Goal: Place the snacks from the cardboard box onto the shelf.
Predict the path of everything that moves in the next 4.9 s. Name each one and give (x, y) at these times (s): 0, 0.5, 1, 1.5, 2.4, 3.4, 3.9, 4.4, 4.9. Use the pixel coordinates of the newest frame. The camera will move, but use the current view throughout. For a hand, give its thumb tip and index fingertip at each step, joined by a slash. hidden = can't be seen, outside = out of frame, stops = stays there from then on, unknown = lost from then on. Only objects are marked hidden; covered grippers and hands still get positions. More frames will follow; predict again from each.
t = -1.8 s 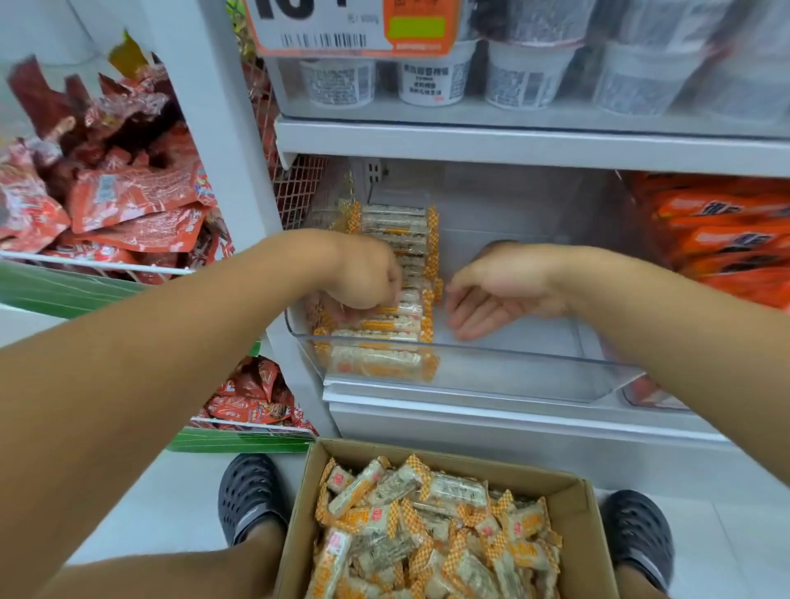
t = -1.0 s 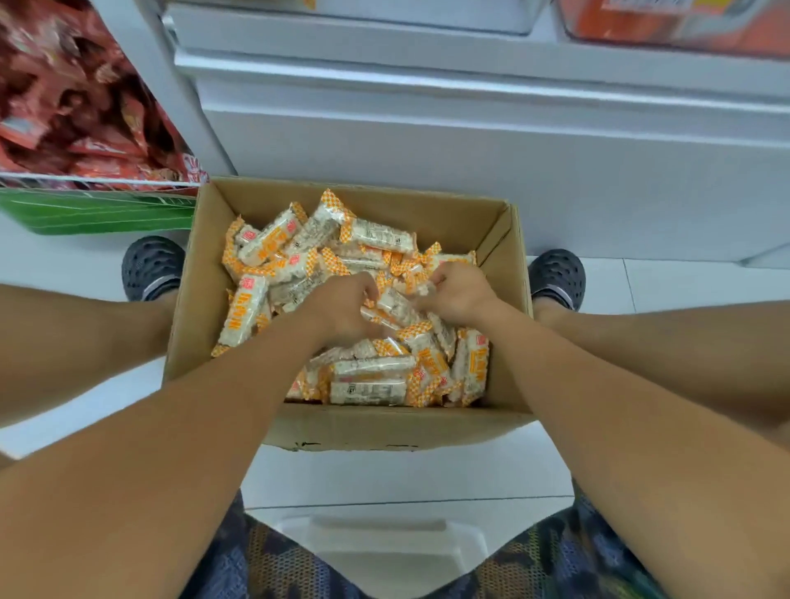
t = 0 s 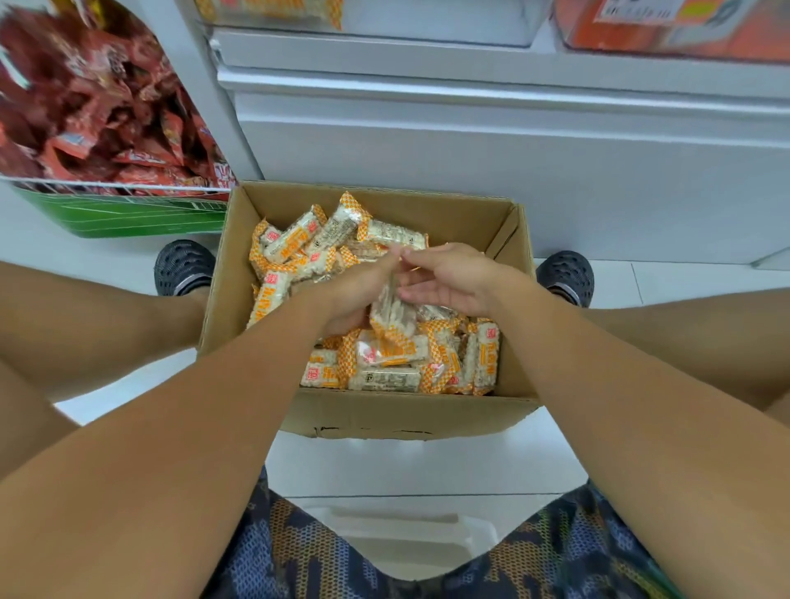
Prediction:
bunch of orange-and-white snack bars: (393, 309) (366, 291) (345, 254) (363, 237) outside outside outside outside outside
left hand: (414, 245)/(409, 268) (397, 297)/(363, 266) (372, 248)/(325, 229) (365, 212)/(334, 202) outside outside outside outside (384, 44)/(384, 47)
right hand: (400, 257)/(395, 267) (409, 286)/(407, 288) (418, 302)/(436, 290) (375, 264)/(374, 222) outside outside outside outside outside/(450, 4)

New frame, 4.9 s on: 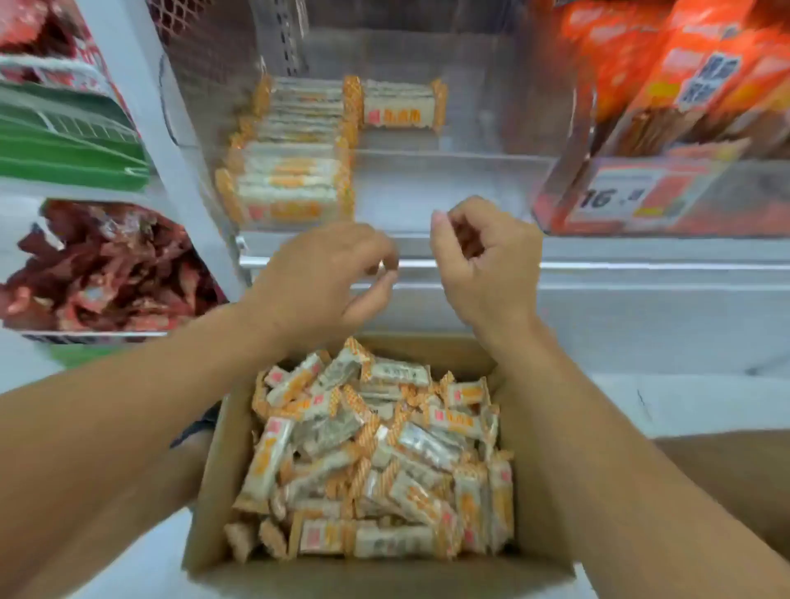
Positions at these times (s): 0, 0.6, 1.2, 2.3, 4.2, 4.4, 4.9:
bunch of orange-and-white snack bars: hidden hidden (418, 411) (411, 385) (395, 132) stops
left hand: (391, 258)/(390, 254) (335, 473)/(333, 449) (409, 388)/(407, 407) (426, 444)/(409, 388) (322, 144)/(323, 131) (324, 137)/(318, 106) (325, 136)/(320, 109)
right hand: (439, 200)/(446, 227) (455, 515)/(484, 501) (426, 399)/(444, 400) (424, 337)/(434, 371) (389, 149)/(403, 70) (360, 139)/(389, 73) (361, 146)/(383, 68)

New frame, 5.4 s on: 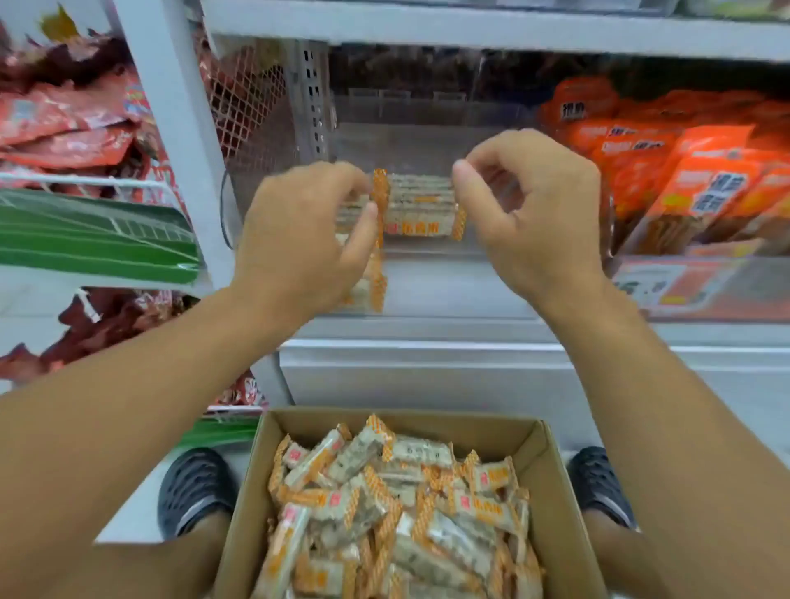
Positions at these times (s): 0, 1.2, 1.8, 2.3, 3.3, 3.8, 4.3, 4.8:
bunch of orange-and-white snack bars: hidden (388, 489) (412, 510) (365, 502) (381, 481) (415, 439) (444, 174) (417, 241)
left hand: (374, 208)/(372, 195) (396, 496)/(368, 488) (440, 518)/(395, 485) (391, 525)/(344, 476) (399, 458)/(351, 427) (404, 400)/(394, 384) (323, 170)/(328, 175) (355, 226)/(356, 226)
right hand: (469, 167)/(474, 186) (441, 547)/(458, 540) (416, 492)/(427, 498) outside/(426, 576) (400, 545)/(392, 462) (428, 471)/(412, 416) (445, 200)/(459, 161) (423, 249)/(421, 193)

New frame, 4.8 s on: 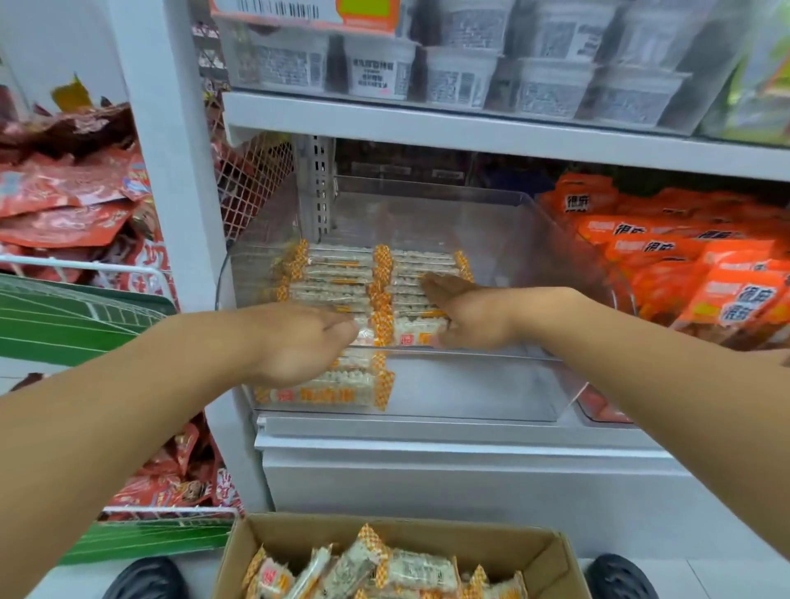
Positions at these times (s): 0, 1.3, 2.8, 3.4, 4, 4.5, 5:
bunch of orange-and-white snack bars: (422, 325) (437, 312) stops
single orange-and-white snack bar: hidden (441, 352) (441, 352) (441, 352) (441, 352) (441, 352) (451, 337)
bunch of orange-and-white snack bars: hidden hidden outside (458, 505) (470, 294) (476, 258) (490, 282)
left hand: (362, 317)/(360, 311) outside outside/(353, 578) (489, 598)/(496, 495) (473, 316)/(468, 258) (425, 357)/(418, 332) (416, 328)/(410, 328)
right hand: (429, 335)/(426, 275) outside outside (492, 467)/(492, 449) (484, 309)/(476, 302) (487, 268)/(490, 232) (501, 292)/(497, 253)

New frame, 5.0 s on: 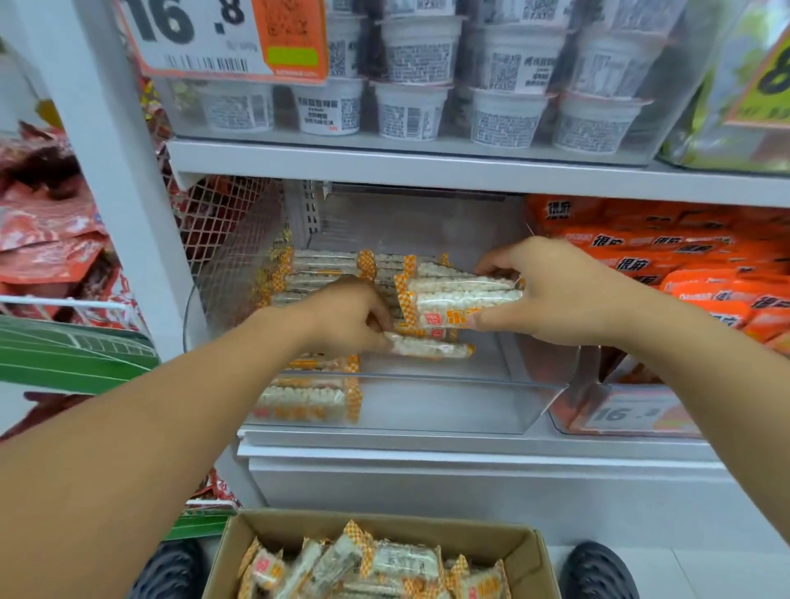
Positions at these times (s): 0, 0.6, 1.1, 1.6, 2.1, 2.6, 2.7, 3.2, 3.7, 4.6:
bunch of orange-and-white snack bars: (459, 300) (414, 366) (416, 370) (413, 349) stops
bunch of orange-and-white snack bars: hidden hidden hidden hidden hidden hidden hidden outside outside (443, 420)
left hand: (391, 342)/(385, 342) (402, 332)/(384, 326) (387, 363)/(389, 332) (399, 328)/(385, 326) outside outside outside outside outside (447, 388)/(411, 372)
right hand: (464, 315)/(468, 271) (428, 393)/(431, 342) (438, 398)/(450, 345) (428, 343)/(456, 343) outside outside outside outside (419, 584)/(433, 592) (446, 460)/(433, 399)

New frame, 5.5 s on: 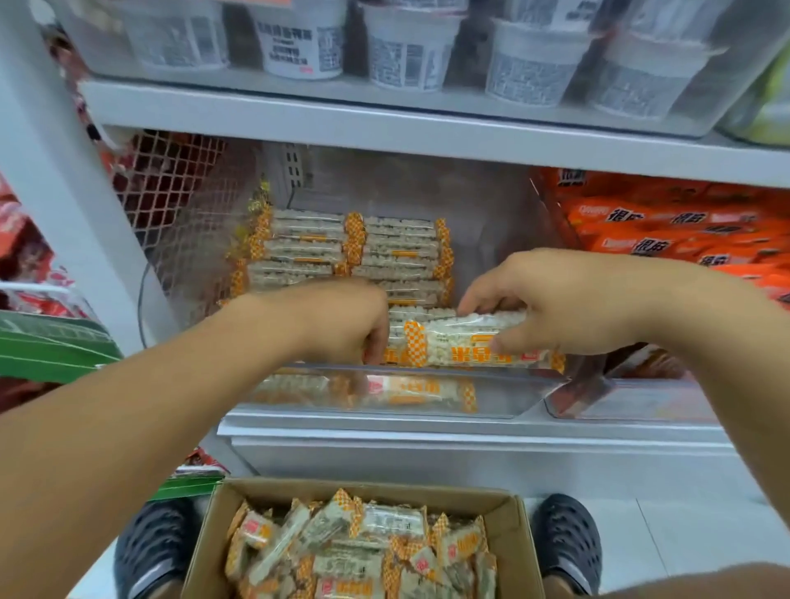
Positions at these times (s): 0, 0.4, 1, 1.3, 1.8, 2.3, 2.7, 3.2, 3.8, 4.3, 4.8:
bunch of orange-and-white snack bars: (479, 342) (471, 350) (446, 366) (422, 382) (410, 386) (402, 385) (395, 386) stops
left hand: (374, 401)/(376, 367) (361, 346)/(360, 352) (366, 348)/(350, 344) (364, 352)/(355, 350) (370, 357)/(351, 355) (386, 357)/(384, 281) (368, 284)/(361, 247) (366, 308)/(353, 265) (368, 293)/(353, 262) (366, 334)/(375, 307) (343, 346)/(345, 334)
right hand: (481, 344)/(450, 311) (471, 357)/(437, 326) (457, 373)/(440, 346) (411, 367)/(414, 363) (393, 384)/(422, 350) (428, 398)/(452, 381) (392, 270)/(408, 268) (421, 201)/(425, 226) (405, 280)/(469, 349) (407, 234)/(439, 286) (414, 272)/(430, 300)

